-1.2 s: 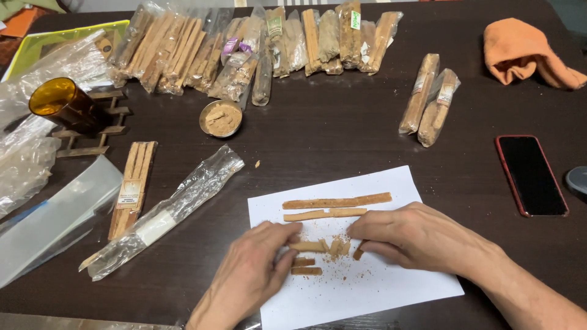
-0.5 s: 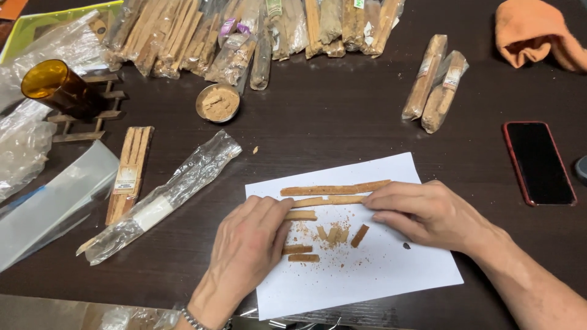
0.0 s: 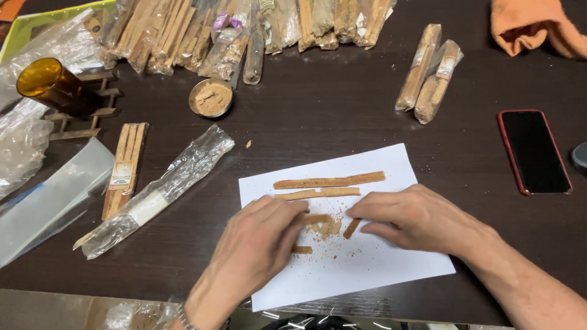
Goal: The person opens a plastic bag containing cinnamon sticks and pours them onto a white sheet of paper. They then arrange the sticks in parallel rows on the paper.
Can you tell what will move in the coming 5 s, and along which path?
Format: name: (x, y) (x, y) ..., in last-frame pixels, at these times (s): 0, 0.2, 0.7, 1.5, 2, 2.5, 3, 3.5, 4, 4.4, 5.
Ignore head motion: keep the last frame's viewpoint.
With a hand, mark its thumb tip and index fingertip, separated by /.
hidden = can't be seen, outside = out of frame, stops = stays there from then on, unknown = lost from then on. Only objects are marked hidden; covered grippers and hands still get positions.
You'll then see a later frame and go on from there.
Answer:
short dark cinnamon piece: (351, 228) (354, 225) (356, 217) (365, 219) (365, 219) (365, 219) (365, 219) (365, 219) (365, 219) (367, 220) (398, 203)
short brown cinnamon piece: (301, 249) (301, 249) (301, 249) (301, 249) (301, 249) (301, 249) (301, 249) (301, 249) (301, 249) (314, 242) (367, 201)
short light cinnamon piece: (316, 219) (333, 204) (328, 207) (402, 171) (375, 188) (379, 185) (373, 202) (330, 206) stops
left hand: (301, 225)/(307, 212) (316, 203)/(331, 196) (271, 218)/(274, 201) (284, 215)/(291, 202) (288, 218)/(285, 203) (285, 215)/(285, 210) (286, 212)/(286, 206) (284, 213)/(283, 208) (284, 229)/(285, 218) (307, 242)/(313, 233) (349, 204)/(367, 192)
right hand: (362, 230)/(350, 217) (363, 228)/(356, 215) (359, 219)/(352, 203) (408, 174)/(391, 147) (388, 188)/(388, 186) (390, 200)/(391, 183) (383, 206)/(383, 210) (340, 216)/(343, 207) (357, 215)/(365, 199) (375, 225)/(368, 211) (407, 207)/(406, 194)

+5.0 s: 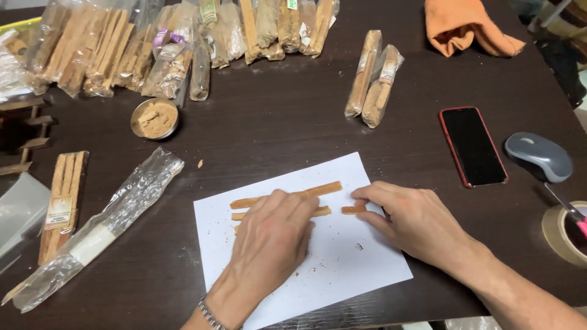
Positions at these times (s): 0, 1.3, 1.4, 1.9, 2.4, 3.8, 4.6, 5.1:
short dark cinnamon piece: (353, 209) (328, 195) (328, 196) (322, 202) stops
small cinnamon fragments: (285, 244) (285, 244) (285, 244) (286, 246) (295, 242) (310, 258) stops
flat clear plastic bag: (18, 215) (18, 215) (18, 215) (18, 215) (18, 215) (18, 215) outside outside
left hand: (300, 219)/(315, 206) (229, 279)/(223, 265) (228, 276)/(223, 263) (269, 270)/(264, 247) (296, 250)/(288, 233) outside outside outside
right hand: (360, 214)/(358, 201) (342, 201)/(339, 195) (340, 201)/(338, 192) (339, 200)/(332, 195) (355, 185)/(352, 171) unknown

